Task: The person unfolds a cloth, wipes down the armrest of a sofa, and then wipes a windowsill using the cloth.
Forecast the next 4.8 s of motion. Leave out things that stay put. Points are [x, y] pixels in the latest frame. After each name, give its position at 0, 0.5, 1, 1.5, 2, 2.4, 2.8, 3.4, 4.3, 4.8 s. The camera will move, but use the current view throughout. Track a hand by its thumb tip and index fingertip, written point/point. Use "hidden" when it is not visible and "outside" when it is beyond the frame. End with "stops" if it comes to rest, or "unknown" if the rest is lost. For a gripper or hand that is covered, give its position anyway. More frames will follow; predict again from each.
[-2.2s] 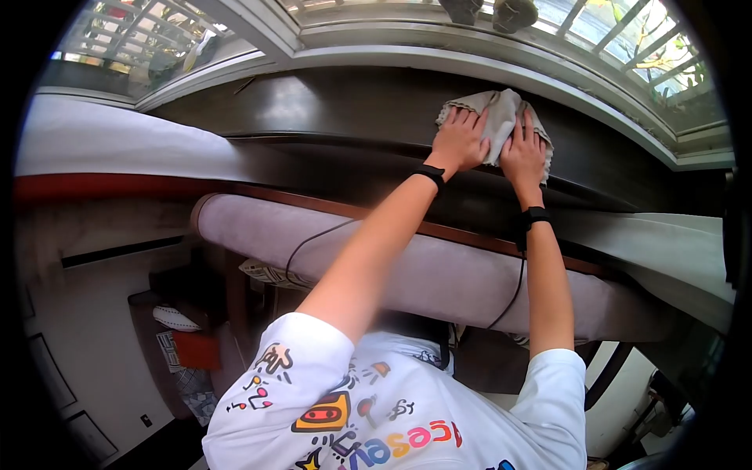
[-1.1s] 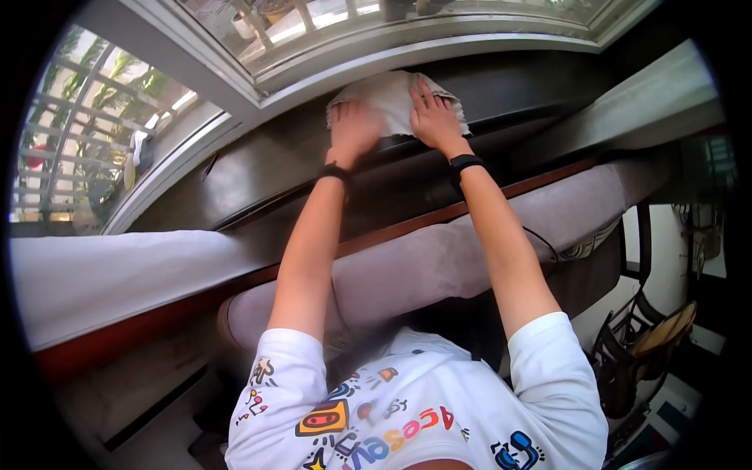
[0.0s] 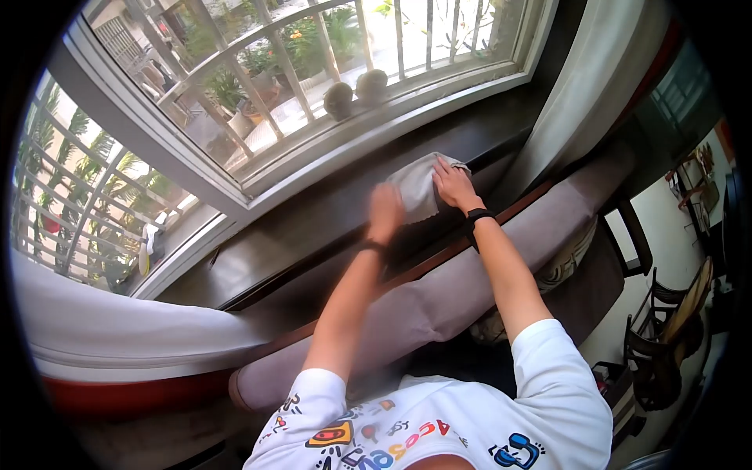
light grey cleaning cloth: [421, 186] [443, 163] [480, 138] [517, 124] [536, 114] [537, 111] [536, 105] [533, 114] [356, 192] [310, 221]
left hand: [398, 190]/[393, 189] [427, 170]/[419, 161] [472, 144]/[465, 136] [508, 126]/[500, 118] [536, 115]/[530, 110] [537, 113]/[532, 108] [537, 108]/[532, 105] [531, 112]/[525, 105] [336, 199]/[322, 192] [292, 229]/[281, 227]
right hand: [434, 178]/[436, 164] [439, 160]/[441, 144] [477, 135]/[474, 122] [510, 120]/[508, 109] [529, 110]/[529, 101] [533, 107]/[533, 98] [530, 101]/[528, 91] [530, 108]/[529, 97] [367, 182]/[361, 164] [317, 213]/[308, 196]

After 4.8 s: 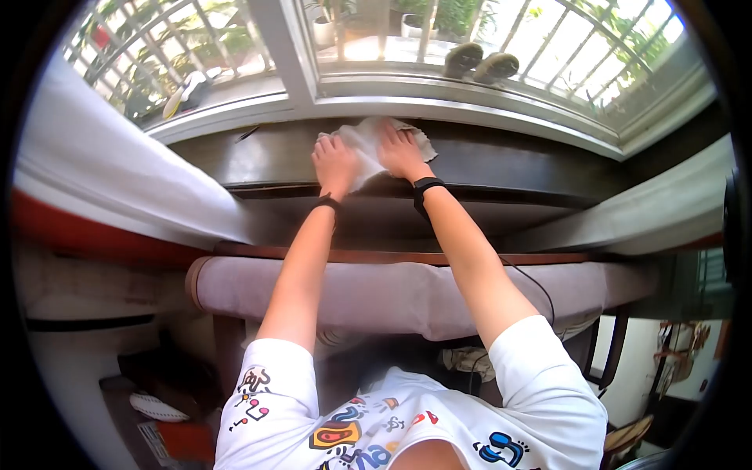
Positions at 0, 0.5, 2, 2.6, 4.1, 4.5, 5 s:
light grey cleaning cloth: [370, 150] [405, 164] [533, 180] [553, 180] [543, 186] [540, 190] [563, 197]
left hand: [348, 148]/[338, 140] [376, 155]/[368, 140] [521, 183]/[519, 167] [547, 186]/[544, 175] [525, 175]/[517, 170] [515, 176]/[509, 171] [541, 189]/[538, 186]
right hand: [381, 147]/[382, 126] [422, 167]/[429, 146] [539, 178]/[544, 163] [555, 174]/[559, 160] [550, 182]/[553, 165] [553, 192]/[559, 176] [574, 198]/[578, 182]

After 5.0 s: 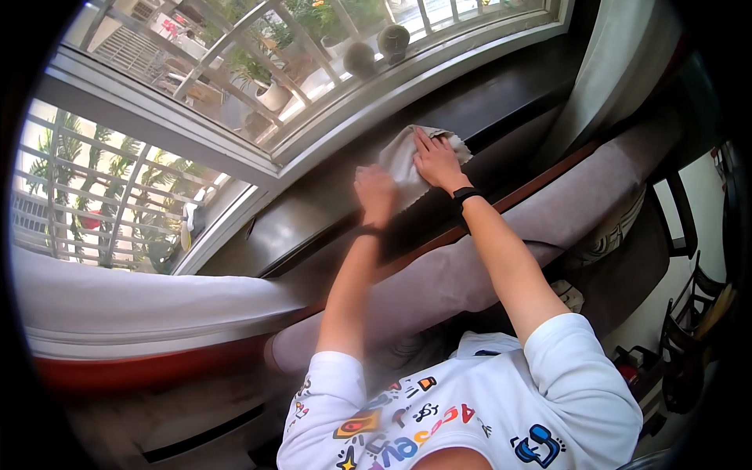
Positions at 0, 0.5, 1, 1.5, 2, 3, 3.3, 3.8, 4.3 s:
light grey cleaning cloth: [411, 163] [450, 133] [457, 113] [472, 103] [504, 93] [474, 121] [420, 148] [409, 148] [421, 148]
left hand: [382, 177]/[380, 175] [437, 139]/[431, 142] [451, 117]/[446, 122] [471, 107]/[462, 109] [500, 92]/[491, 93] [454, 127]/[446, 115] [406, 155]/[400, 148] [400, 158]/[394, 151] [400, 155]/[393, 149]
right hand: [419, 156]/[418, 135] [446, 129]/[443, 109] [448, 111]/[442, 95] [462, 101]/[457, 88] [498, 85]/[495, 72] [472, 118]/[472, 98] [419, 146]/[416, 123] [408, 142]/[396, 126] [425, 148]/[417, 128]

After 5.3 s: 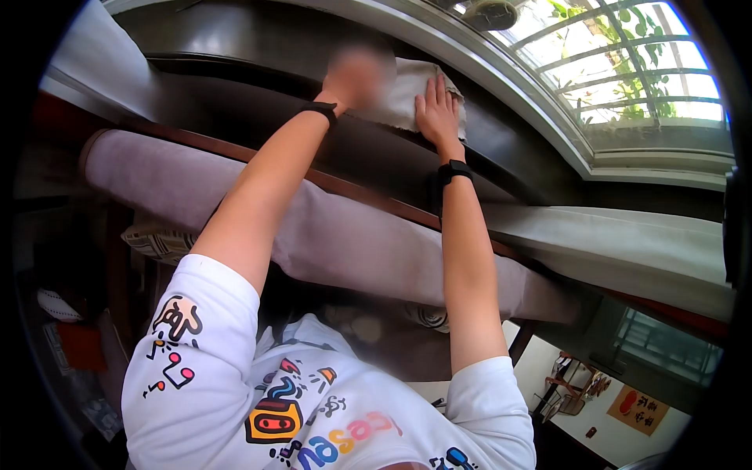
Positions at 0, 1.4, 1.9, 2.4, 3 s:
light grey cleaning cloth: [405, 94] [483, 146] [450, 131] [349, 76] [389, 161]
left hand: [376, 75]/[372, 71] [471, 133]/[472, 125] [435, 118]/[442, 104] [329, 56]/[327, 54] [337, 102]/[344, 79]
right hand: [416, 97]/[432, 78] [484, 148]/[498, 136] [454, 135]/[469, 119] [356, 86]/[378, 68] [358, 191]/[372, 175]

